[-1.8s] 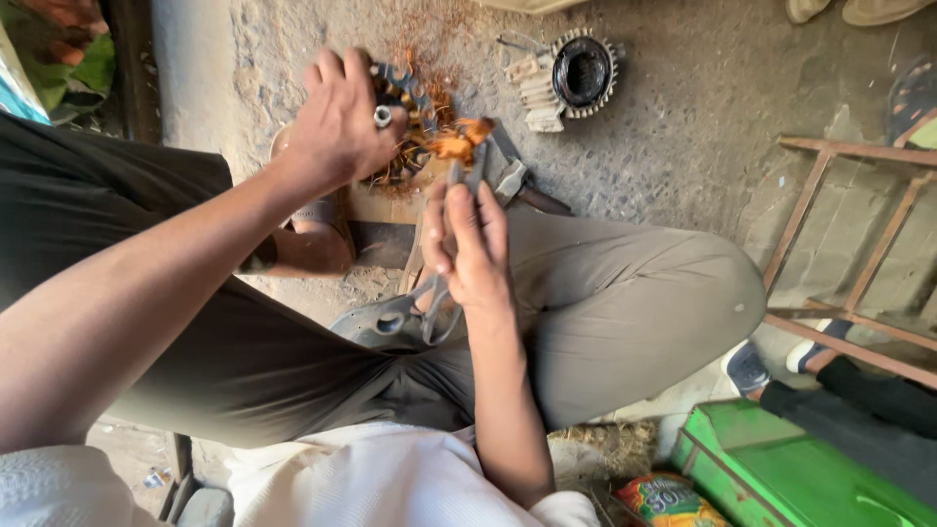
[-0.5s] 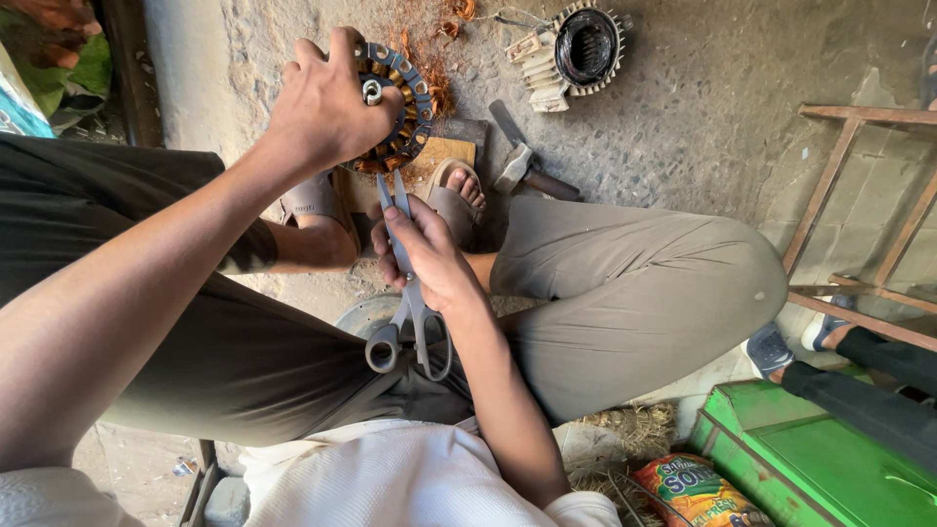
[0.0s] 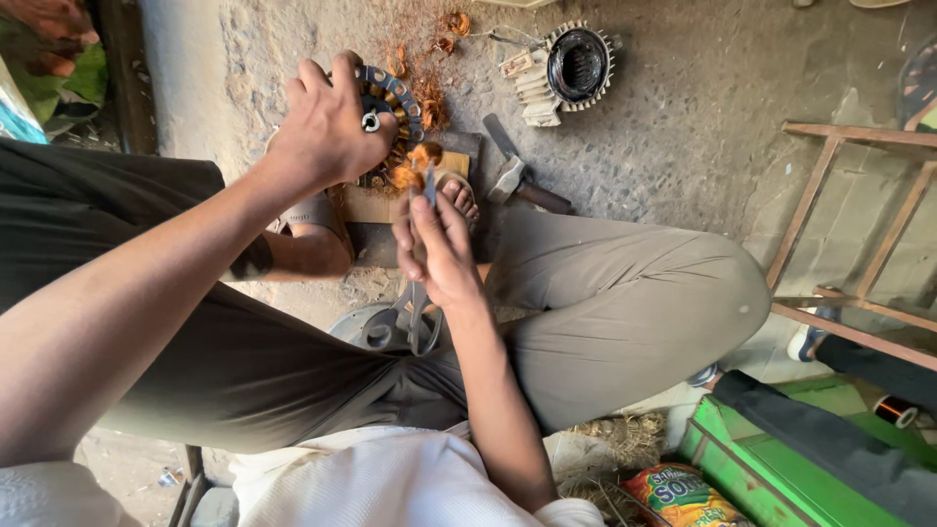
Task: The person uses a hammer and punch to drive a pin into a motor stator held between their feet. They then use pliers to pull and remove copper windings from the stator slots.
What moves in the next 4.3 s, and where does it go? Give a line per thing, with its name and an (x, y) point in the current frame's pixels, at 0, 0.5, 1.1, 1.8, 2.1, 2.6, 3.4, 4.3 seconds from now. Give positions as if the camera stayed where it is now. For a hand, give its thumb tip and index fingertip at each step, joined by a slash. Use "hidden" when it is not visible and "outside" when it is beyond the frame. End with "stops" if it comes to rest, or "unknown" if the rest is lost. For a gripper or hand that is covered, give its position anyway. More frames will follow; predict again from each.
round motor stator with copper windings: (366, 127) (367, 120) (479, 229) (431, 199) (389, 158) (384, 163) (368, 144) (417, 168)
large grey metal scissors: (419, 266) (424, 278) (486, 331) (487, 336) (457, 325) (453, 295) (433, 283) (439, 240)
left hand: (392, 115)/(346, 60) (385, 113)/(358, 51) (458, 249)/(506, 216) (360, 171)/(377, 151) (319, 129)/(332, 127) (305, 131)/(320, 118) (306, 110)/(312, 107) (376, 161)/(361, 146)
right hand: (417, 190)/(402, 192) (416, 211)/(398, 220) (526, 221)/(461, 227) (509, 274)/(482, 241) (464, 297)/(445, 292) (441, 268)/(439, 272) (429, 261)/(417, 251) (423, 220)/(440, 224)

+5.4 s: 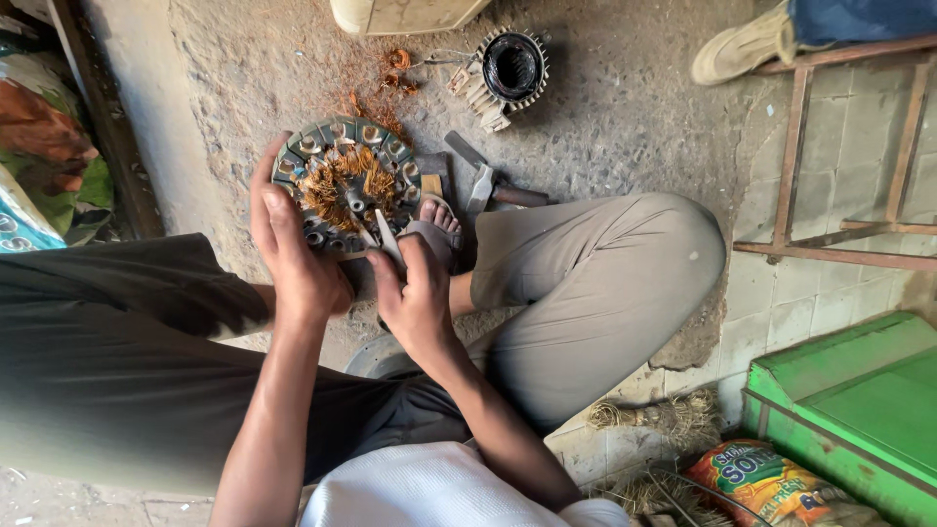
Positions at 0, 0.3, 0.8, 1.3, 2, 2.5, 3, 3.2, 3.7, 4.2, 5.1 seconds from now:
round motor stator with copper windings: (346, 186) (319, 173) (330, 187) (311, 175) (332, 183) (331, 181) (324, 183) (335, 188) (347, 190) (348, 198) (346, 201)
large grey metal scissors: (395, 268) (373, 251) (429, 238) (402, 308) (389, 251) (405, 309) (393, 309) (386, 273) (423, 258) (448, 272) (420, 269)
left hand: (275, 188)/(295, 176) (282, 187)/(282, 178) (249, 213)/(272, 154) (227, 168)/(262, 157) (275, 183)/(276, 163) (252, 170)/(281, 145) (249, 186)/(268, 154) (268, 187)/(279, 165) (282, 204)/(288, 172) (278, 177)/(305, 158) (322, 189)/(310, 173)
right hand: (370, 253)/(391, 258) (355, 244)/(366, 247) (435, 187)/(419, 187) (385, 274)/(383, 268) (376, 236)/(395, 239) (383, 283)/(391, 287) (371, 267)/(382, 276) (370, 248)/(391, 243) (429, 224)/(421, 225) (437, 246)/(435, 241) (401, 249)/(419, 254)

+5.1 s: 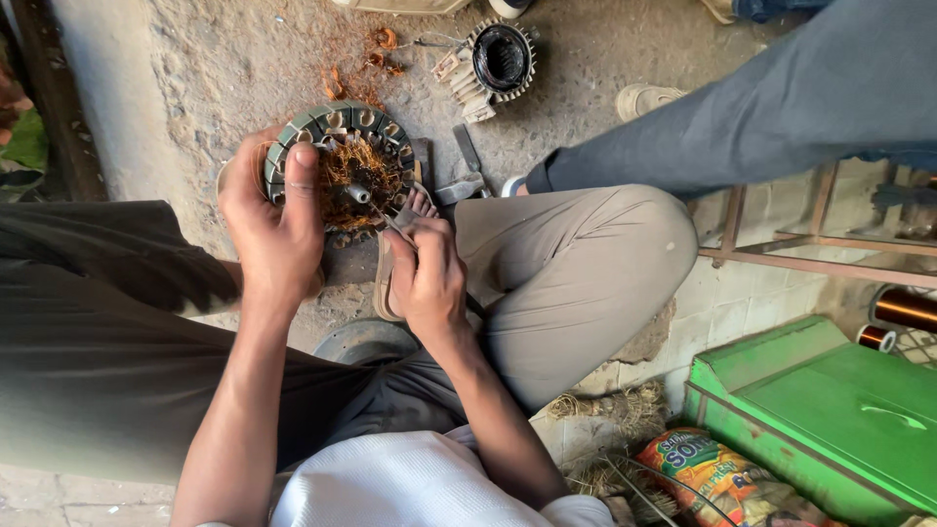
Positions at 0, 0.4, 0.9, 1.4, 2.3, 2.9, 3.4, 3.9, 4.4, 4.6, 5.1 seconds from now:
round motor stator with copper windings: (343, 173) (323, 174) (323, 167) (327, 153) (306, 154) (318, 158) (312, 151) (298, 151) (324, 163) (335, 161) (323, 166)
large grey metal scissors: (413, 249) (430, 285) (388, 251) (388, 242) (368, 271) (390, 265) (419, 230) (369, 255) (401, 243) (408, 231) (422, 282)
left hand: (320, 157)/(304, 141) (270, 137)/(285, 139) (262, 135)/(276, 138) (315, 153)/(292, 140) (237, 141)/(250, 145) (261, 152)/(262, 148) (232, 129)/(264, 123) (228, 136)/(247, 146) (278, 145)/(276, 150) (283, 165)/(275, 127) (265, 123)/(278, 111)
right hand: (394, 227)/(413, 233) (419, 249)/(422, 252) (367, 241)/(384, 233) (373, 228)/(386, 222) (348, 235)/(359, 233) (392, 216)/(381, 223) (411, 210)/(399, 204) (345, 231)/(361, 235) (393, 205)/(395, 201) (416, 186)/(411, 187) (405, 246)/(404, 242)

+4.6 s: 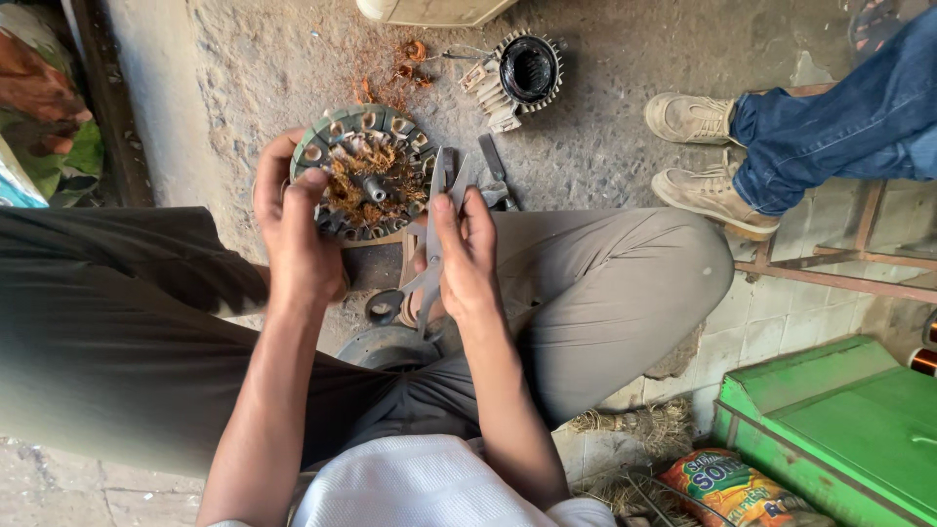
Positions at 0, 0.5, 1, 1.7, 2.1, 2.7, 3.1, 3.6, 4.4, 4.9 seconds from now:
round motor stator with copper windings: (363, 174) (352, 178) (349, 179) (360, 185) (346, 179) (337, 173) (326, 165) (335, 164) (349, 172) (331, 167)
large grey metal scissors: (432, 242) (444, 292) (447, 287) (426, 249) (428, 247) (444, 230) (432, 274) (419, 284) (423, 259) (408, 282)
left hand: (314, 178)/(308, 142) (300, 138)/(312, 126) (300, 131)/(312, 125) (321, 149)/(313, 146) (297, 133)/(298, 137) (300, 136)/(293, 138) (278, 123)/(278, 126) (286, 131)/(284, 130) (311, 145)/(302, 146) (273, 145)/(277, 146)
right hand: (440, 198)/(436, 199) (428, 257)/(428, 252) (423, 259)/(424, 256) (403, 235)/(421, 217) (404, 232)/(419, 220) (427, 219)/(420, 214) (406, 247)/(407, 249) (392, 246)/(398, 253) (422, 223)/(417, 209) (385, 255)/(386, 254)

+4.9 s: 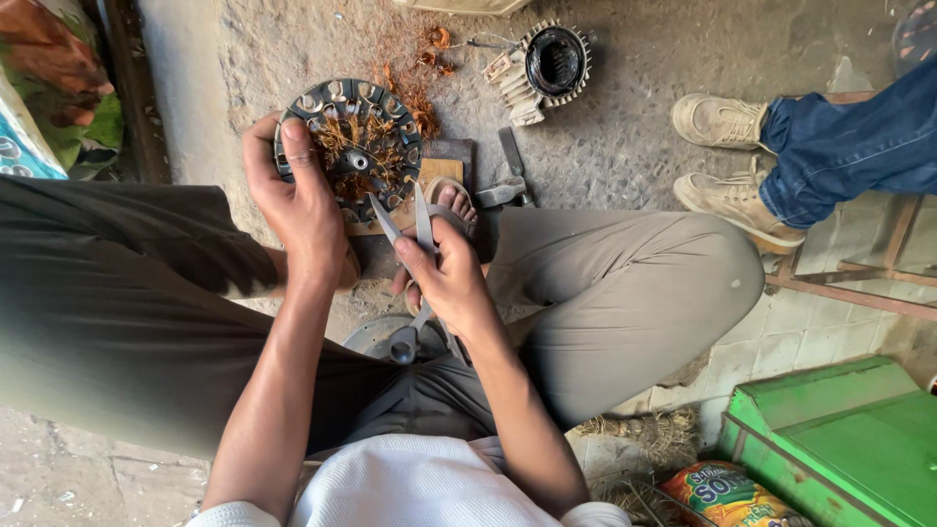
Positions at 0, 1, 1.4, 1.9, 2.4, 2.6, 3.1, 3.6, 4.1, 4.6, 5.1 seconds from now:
round motor stator with copper windings: (348, 151) (371, 159) (382, 168) (395, 178) (384, 153) (364, 144) (362, 142) (379, 150) (353, 138) (340, 143) (374, 154)
large grey metal scissors: (420, 274) (414, 299) (412, 266) (439, 251) (464, 226) (421, 289) (411, 290) (428, 243) (427, 219) (407, 283) (427, 236)
left hand: (291, 125)/(296, 127) (318, 139)/(323, 144) (334, 154)/(327, 152) (354, 162)/(349, 155) (323, 135)/(351, 123) (298, 130)/(334, 122) (292, 134)/(324, 125) (319, 152)/(327, 133) (303, 131)/(296, 136) (265, 131)/(283, 145) (341, 158)/(319, 151)
right hand: (399, 244)/(399, 244) (395, 250)/(396, 252) (394, 235)/(413, 243) (442, 216)/(433, 228) (462, 206)/(448, 198) (412, 249)/(407, 243) (399, 249)/(402, 253) (402, 219)/(427, 220) (406, 209)/(413, 212) (395, 256)/(396, 253) (429, 208)/(437, 199)

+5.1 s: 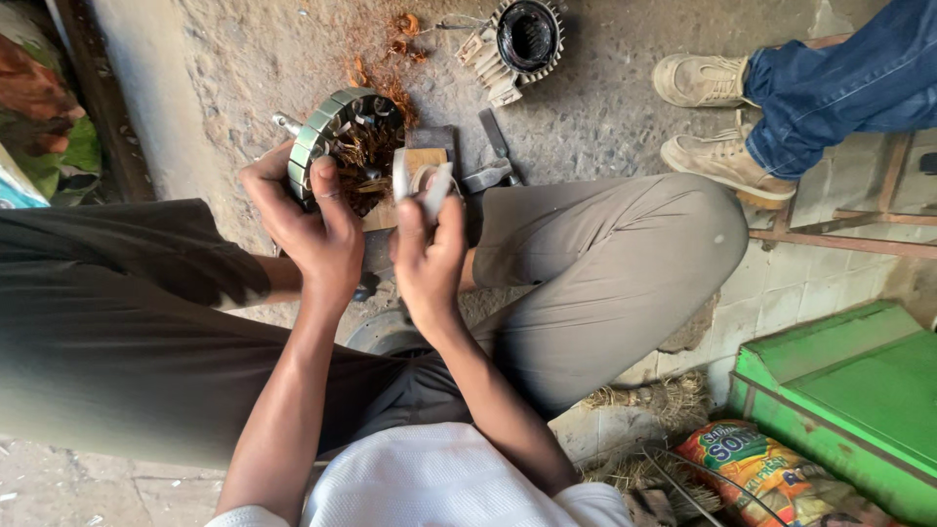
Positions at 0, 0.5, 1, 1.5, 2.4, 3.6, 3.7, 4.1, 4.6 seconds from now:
round motor stator with copper windings: (347, 151) (427, 180) (325, 128) (321, 127) (310, 122) (337, 103) (339, 105) (351, 128) (310, 130)
large grey metal scissors: (410, 227) (416, 285) (419, 310) (413, 276) (415, 272) (409, 266) (410, 264) (409, 245) (423, 235)
left hand: (314, 158)/(291, 154) (435, 228)/(396, 174) (338, 103)/(312, 35) (340, 131)/(318, 52) (328, 111)/(286, 60) (341, 101)/(288, 7) (346, 103)/(285, 9) (347, 120)/(302, 68) (328, 109)/(278, 70)
right hand: (409, 199)/(417, 189) (499, 183)/(439, 168) (421, 278)/(387, 277) (393, 238)/(376, 256) (394, 217)/(376, 218) (383, 208)/(368, 226) (383, 204)/(369, 221) (385, 191)/(379, 211) (399, 161)/(395, 141)

